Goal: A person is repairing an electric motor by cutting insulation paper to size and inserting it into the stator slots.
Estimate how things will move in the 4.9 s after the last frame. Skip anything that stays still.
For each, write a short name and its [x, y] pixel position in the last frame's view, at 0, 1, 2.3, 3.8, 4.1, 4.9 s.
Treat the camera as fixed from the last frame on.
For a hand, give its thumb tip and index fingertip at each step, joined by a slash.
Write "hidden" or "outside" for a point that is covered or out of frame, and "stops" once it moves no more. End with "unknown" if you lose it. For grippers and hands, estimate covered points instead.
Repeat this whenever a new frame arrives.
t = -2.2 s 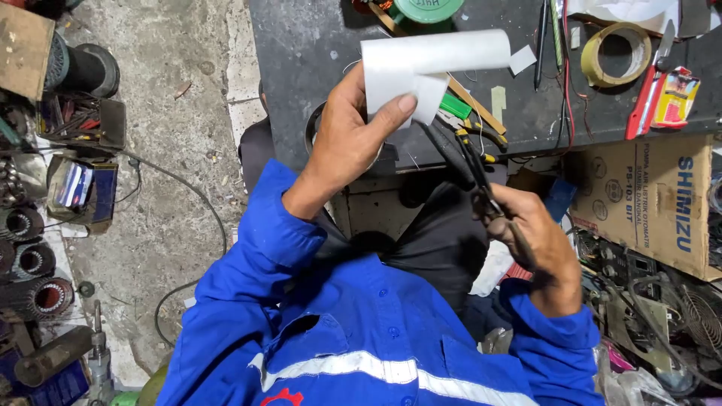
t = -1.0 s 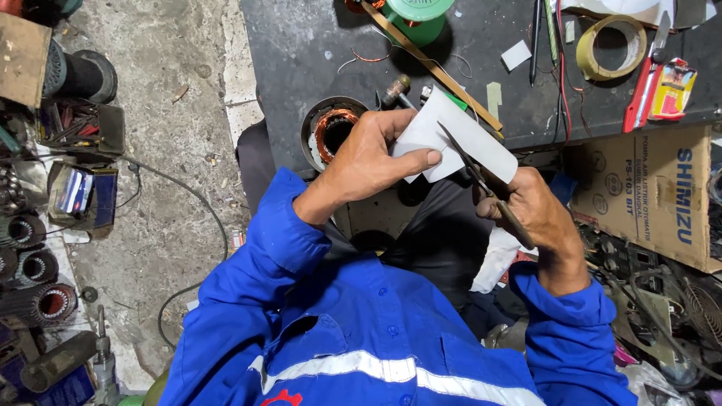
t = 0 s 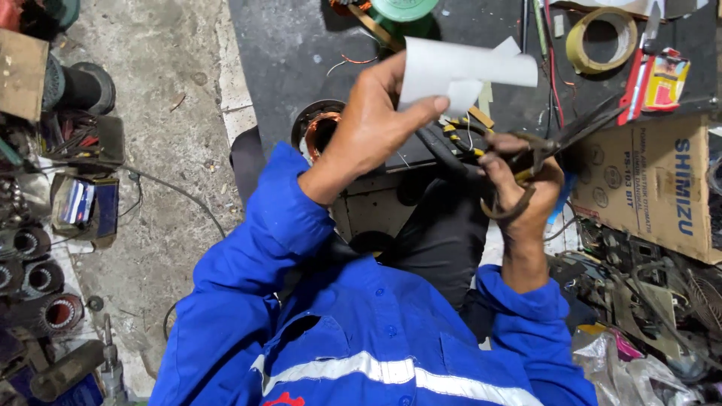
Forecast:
white insulation paper roll: [465, 68] [473, 42] [454, 55] stops
large metal scissors: [539, 156] [531, 183] [492, 175] [479, 168] [482, 168] [474, 166]
small white insulation paper piece: [464, 96] [494, 158] [435, 172] [421, 167] [425, 174] [424, 174]
left hand: [447, 101]/[444, 60] [469, 96]/[467, 50] [424, 184]/[418, 144] [415, 168]/[414, 166] [418, 177]/[417, 171] [408, 167]/[412, 164]
right hand: [488, 155]/[495, 151] [491, 176]/[506, 171] [442, 174]/[465, 164] [433, 170]/[455, 159] [441, 170]/[461, 161] [435, 176]/[453, 168]

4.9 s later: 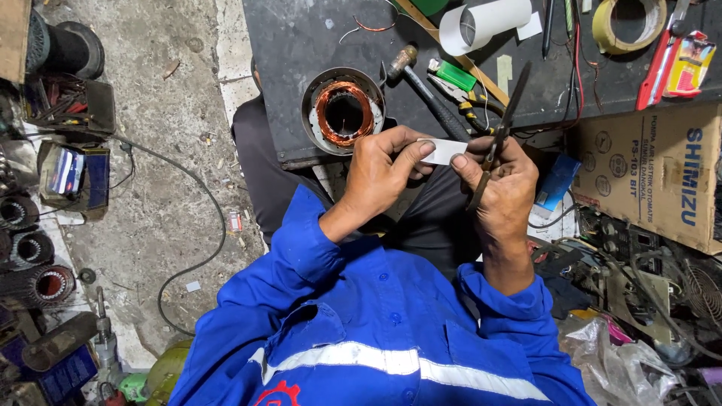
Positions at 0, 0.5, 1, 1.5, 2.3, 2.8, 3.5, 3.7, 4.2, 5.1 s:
large metal scissors: [496, 144] [487, 147] [493, 142] [500, 139] [457, 183] [448, 175] [448, 175] [447, 175] [450, 177] [453, 180]
small white insulation paper piece: [443, 151] [441, 150] [439, 148] [441, 138] [419, 115] [421, 117] [418, 118] [418, 118] [422, 120] [426, 131]
left hand: [430, 143]/[433, 140] [427, 141]/[429, 138] [422, 136]/[425, 133] [444, 148]/[439, 133] [424, 119]/[417, 110] [424, 120]/[417, 111] [423, 122]/[416, 114] [423, 122]/[417, 115] [413, 118]/[418, 113] [425, 127]/[426, 120]
right hand: [455, 154]/[474, 146] [449, 155]/[466, 145] [449, 154]/[468, 145] [454, 148]/[475, 141] [433, 189]/[453, 192] [423, 184]/[451, 199] [422, 186]/[451, 203] [423, 185]/[451, 204] [426, 187]/[454, 204] [429, 194]/[457, 204]

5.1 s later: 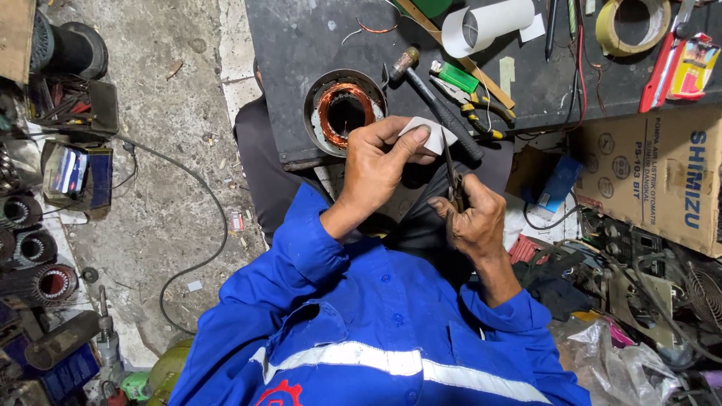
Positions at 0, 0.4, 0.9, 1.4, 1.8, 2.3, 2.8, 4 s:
large metal scissors: [455, 183] [455, 184] [455, 185] [455, 186] [456, 189] [455, 194] [453, 206] [483, 162]
small white insulation paper piece: [429, 134] [428, 141] [428, 149] [430, 150] [431, 159] [428, 175] [428, 198] [432, 157]
left hand: [427, 130]/[429, 123] [428, 135]/[429, 128] [430, 144]/[432, 137] [426, 139]/[429, 133] [434, 147]/[436, 145] [431, 162]/[434, 160] [433, 183]/[439, 181] [427, 151]/[429, 142]
right hand: [431, 197]/[459, 207] [431, 200]/[463, 210] [435, 200]/[465, 210] [433, 197]/[464, 208] [433, 204]/[461, 209] [433, 210]/[465, 213] [434, 226]/[464, 223] [443, 175]/[444, 177]

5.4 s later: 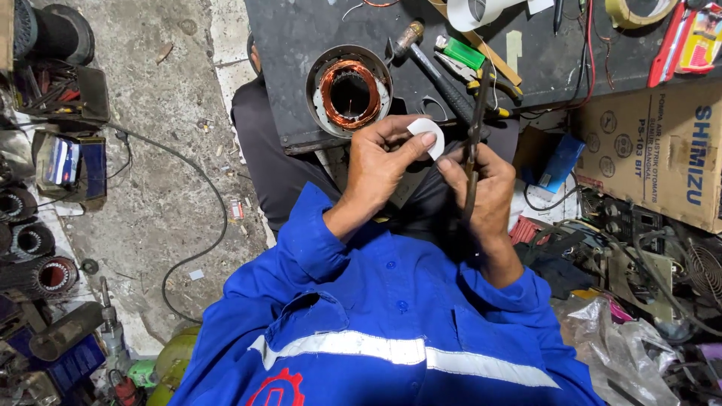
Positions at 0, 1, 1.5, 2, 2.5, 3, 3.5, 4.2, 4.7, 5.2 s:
large metal scissors: [474, 141] [458, 173] [460, 173] [455, 175] [454, 175] [455, 176] [470, 179] [483, 148] [516, 139] [495, 140]
small white insulation paper piece: [429, 135] [421, 135] [426, 136] [425, 143] [423, 152] [421, 157] [432, 162] [443, 136] [451, 138] [435, 133]
left hand: [435, 135]/[426, 117] [431, 134]/[424, 114] [420, 125]/[423, 115] [424, 130]/[428, 121] [424, 131]/[428, 127] [424, 141]/[427, 136] [439, 150]/[440, 145] [440, 130]/[442, 118] [441, 144]/[440, 132] [446, 143]/[438, 123]
right hand: [440, 157]/[447, 162] [439, 186]/[466, 190] [440, 188]/[470, 194] [435, 190]/[466, 197] [436, 192]/[468, 197] [433, 192]/[466, 196] [447, 195]/[468, 192] [441, 153]/[440, 161] [471, 145]/[468, 147] [450, 148]/[449, 150]

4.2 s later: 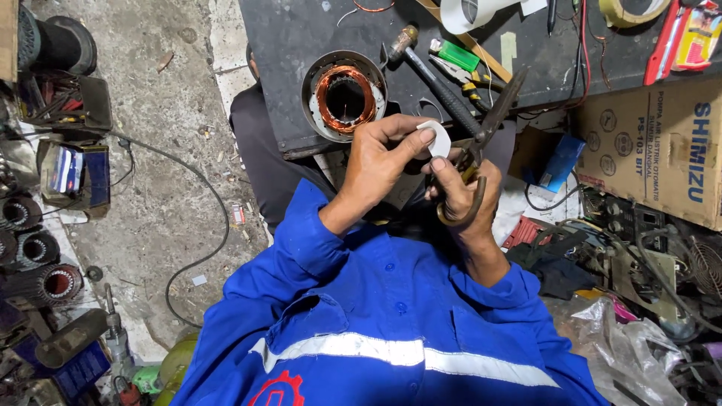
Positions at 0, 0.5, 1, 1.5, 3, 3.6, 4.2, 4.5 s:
large metal scissors: [477, 149] [510, 139] [489, 141] [454, 170] [486, 145] [485, 147] [466, 164] [449, 174]
small white insulation paper piece: [437, 138] [445, 140] [429, 135] [413, 121] [439, 145] [435, 143] [417, 124] [414, 122]
left hand: [433, 132]/[435, 120] [435, 146]/[433, 134] [440, 145]/[432, 125] [423, 126]/[415, 111] [431, 128]/[439, 139] [434, 141]/[433, 139] [427, 131]/[420, 119] [423, 126]/[415, 116]
right hand: [436, 155]/[435, 163] [465, 146]/[462, 148] [444, 149]/[443, 152] [425, 183]/[455, 189] [447, 156]/[448, 163] [447, 156]/[446, 165] [441, 170]/[452, 178] [424, 183]/[454, 192]

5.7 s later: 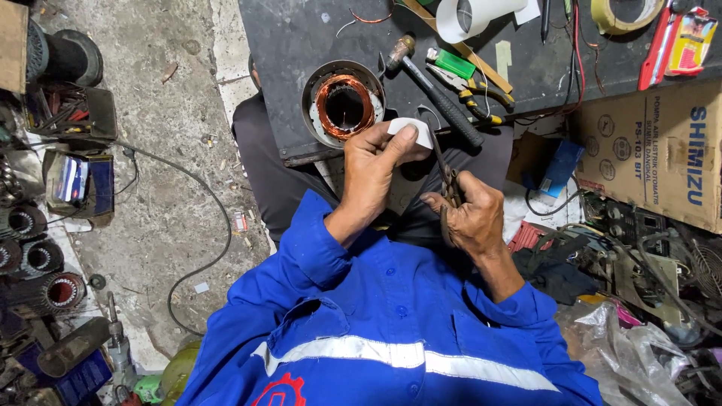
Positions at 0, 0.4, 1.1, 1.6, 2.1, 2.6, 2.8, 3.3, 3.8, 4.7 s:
large metal scissors: [447, 180] [447, 180] [450, 183] [454, 185] [475, 170] [487, 100] [483, 84] [465, 70] stops
small white insulation paper piece: [413, 131] [413, 135] [415, 143] [420, 151] [430, 158] [416, 176] [405, 180] [392, 173] [390, 161] [353, 170]
left hand: [412, 130]/[413, 124] [414, 132]/[413, 125] [422, 139]/[421, 130] [424, 147]/[424, 140] [435, 158]/[435, 149] [411, 169]/[420, 156] [398, 168]/[407, 164] [384, 166]/[393, 159] [381, 164]/[380, 148] [308, 47]/[343, 50]
right hand: [426, 191]/[453, 201] [425, 191]/[454, 200] [433, 194]/[459, 201] [432, 198]/[462, 199] [449, 180]/[476, 190] [475, 120]/[507, 118] [483, 97]/[514, 95] [460, 88]/[473, 79] [395, 159]/[393, 153] [358, 171]/[362, 171]

